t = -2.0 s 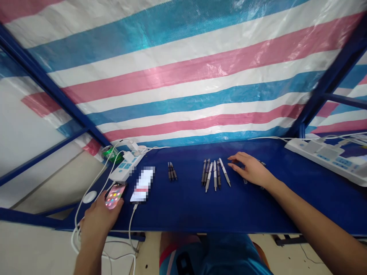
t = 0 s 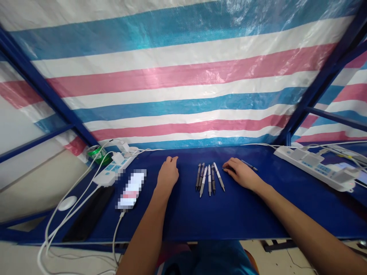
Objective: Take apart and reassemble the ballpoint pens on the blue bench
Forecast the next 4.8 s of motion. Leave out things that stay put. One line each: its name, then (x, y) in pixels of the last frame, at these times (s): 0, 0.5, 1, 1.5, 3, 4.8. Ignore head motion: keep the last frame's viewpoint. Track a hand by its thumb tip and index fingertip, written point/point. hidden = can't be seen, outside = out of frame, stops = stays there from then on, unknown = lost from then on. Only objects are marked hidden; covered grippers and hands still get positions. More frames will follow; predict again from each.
dark pen grip with refill: hidden (186, 166) (195, 167) (195, 166) (182, 170) (182, 170)
translucent gray pen barrel: (224, 168) (215, 159) (215, 161) (213, 163) (213, 161) (219, 162)
left hand: (174, 168)/(178, 158) (190, 162)/(188, 157) (202, 171)/(198, 165) (203, 170)/(199, 165) (184, 154)/(184, 157) unknown
right hand: (226, 170)/(223, 170) (213, 161)/(212, 157) (212, 165)/(210, 157) stops

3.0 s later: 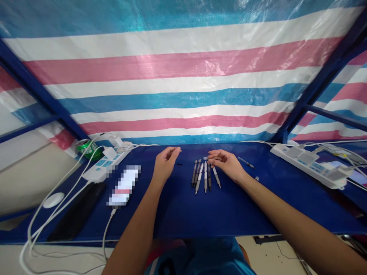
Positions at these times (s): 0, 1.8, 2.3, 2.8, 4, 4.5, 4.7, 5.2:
dark pen grip with refill: (177, 164) (177, 164) (177, 164) hidden (193, 161) stops

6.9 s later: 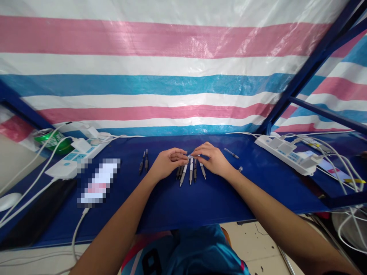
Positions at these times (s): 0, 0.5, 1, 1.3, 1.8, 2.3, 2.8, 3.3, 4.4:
dark pen grip with refill: (183, 157) (182, 156) (175, 147) (180, 148) (177, 147) (177, 149) (177, 149) (176, 148) (179, 151)
left hand: (188, 163)/(186, 154) (182, 153)/(184, 147) (182, 150)/(179, 149) (186, 154)/(185, 148) (184, 152)/(184, 146) (185, 154)/(185, 149) (185, 154)/(185, 148) (184, 153)/(185, 148) (186, 155)/(187, 152)
right hand: (196, 158)/(190, 157) (192, 159)/(188, 157) (189, 160)/(190, 155) (190, 159)/(192, 154) (191, 158)/(193, 154) (194, 152)/(193, 163) (195, 152)/(194, 161) (192, 158)/(193, 153) (194, 157)/(194, 163)

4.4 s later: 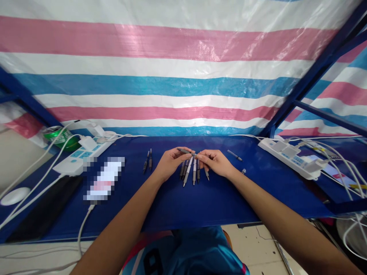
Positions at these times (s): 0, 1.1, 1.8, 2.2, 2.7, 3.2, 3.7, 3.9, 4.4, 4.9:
dark pen grip with refill: (183, 150) (207, 168) stops
dark pen grip with refill: (150, 162) hidden (170, 156) (168, 156) (166, 155) (166, 152) (182, 156) (184, 158) (185, 159) (182, 161)
translucent gray pen barrel: (197, 156) (204, 157) (204, 156) (204, 156) (204, 156) (204, 156) hidden hidden hidden hidden
translucent gray pen barrel: (235, 155) (235, 155) (231, 151) (213, 151) (217, 143) (211, 144) (200, 154) (199, 156) (198, 157) (198, 159)
left hand: (191, 156)/(191, 152) (156, 152)/(150, 148) (173, 154)/(175, 154) (172, 157)/(170, 152) (167, 155)/(167, 155) (171, 151)/(172, 150) (185, 157)/(189, 157) (188, 160)/(192, 160) (189, 161)/(191, 161) (177, 144)/(180, 142)
right hand: (198, 157)/(198, 164) (203, 155)/(204, 149) (227, 153)/(232, 154) (211, 152)/(211, 152) (215, 142)/(213, 141) (211, 145)/(209, 143) (201, 157)/(197, 153) (199, 158)/(194, 155) (199, 160)/(194, 158) (198, 161)/(191, 160)

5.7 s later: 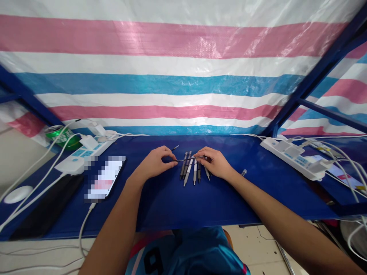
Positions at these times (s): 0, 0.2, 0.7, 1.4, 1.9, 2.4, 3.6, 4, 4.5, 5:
dark pen grip with refill: (182, 160) (182, 157) (184, 159) (185, 157) (185, 157) (196, 154) (198, 170) stops
dark pen grip with refill: hidden hidden (154, 149) (154, 149) (154, 149) (154, 149) (158, 149) (165, 149) (176, 147) (178, 148)
translucent gray pen barrel: (199, 158) (200, 155) (201, 158) (198, 157) (198, 157) (208, 147) (198, 157) stops
translucent pen barrel with clip: (244, 173) (244, 173) (244, 173) (244, 173) (244, 173) (244, 173) (244, 173) (240, 175) (210, 137) (209, 143)
left hand: (177, 163)/(176, 161) (180, 160)/(179, 158) (188, 162)/(189, 159) (190, 159)/(190, 156) (190, 158)/(188, 156) (179, 147)/(181, 143) (155, 152)/(155, 144) (161, 150)/(165, 149) (174, 150)/(179, 147) (175, 150)/(181, 148)
right hand: (199, 160)/(194, 157) (199, 158)/(195, 156) (197, 162)/(194, 158) (198, 159)/(196, 157) (198, 160)/(197, 161) (202, 153)/(203, 153) (218, 157)/(219, 156) (242, 178)/(240, 173) (212, 140)/(212, 138) (211, 146)/(210, 144)

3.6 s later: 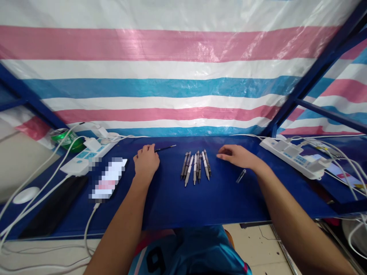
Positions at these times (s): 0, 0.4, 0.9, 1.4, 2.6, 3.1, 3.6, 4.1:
dark pen grip with refill: (159, 150) (165, 150) (176, 148) (178, 149) (185, 155) (188, 155) (186, 154) (190, 158)
translucent pen barrel with clip: (241, 176) (238, 174) (208, 137) (207, 143) (203, 153) (202, 153) (200, 152) (203, 153)
left hand: (156, 153)/(156, 145) (162, 151)/(165, 149) (174, 150)/(179, 148) (176, 150)/(181, 148) (189, 155)/(188, 151) (190, 155)/(188, 145) stops
right hand: (217, 157)/(219, 156) (241, 177)/(240, 173) (212, 141)/(212, 139) (210, 146)/(210, 144) (203, 155)/(200, 152) (202, 153)/(200, 154) (204, 153)/(201, 152) (205, 150)/(204, 152)

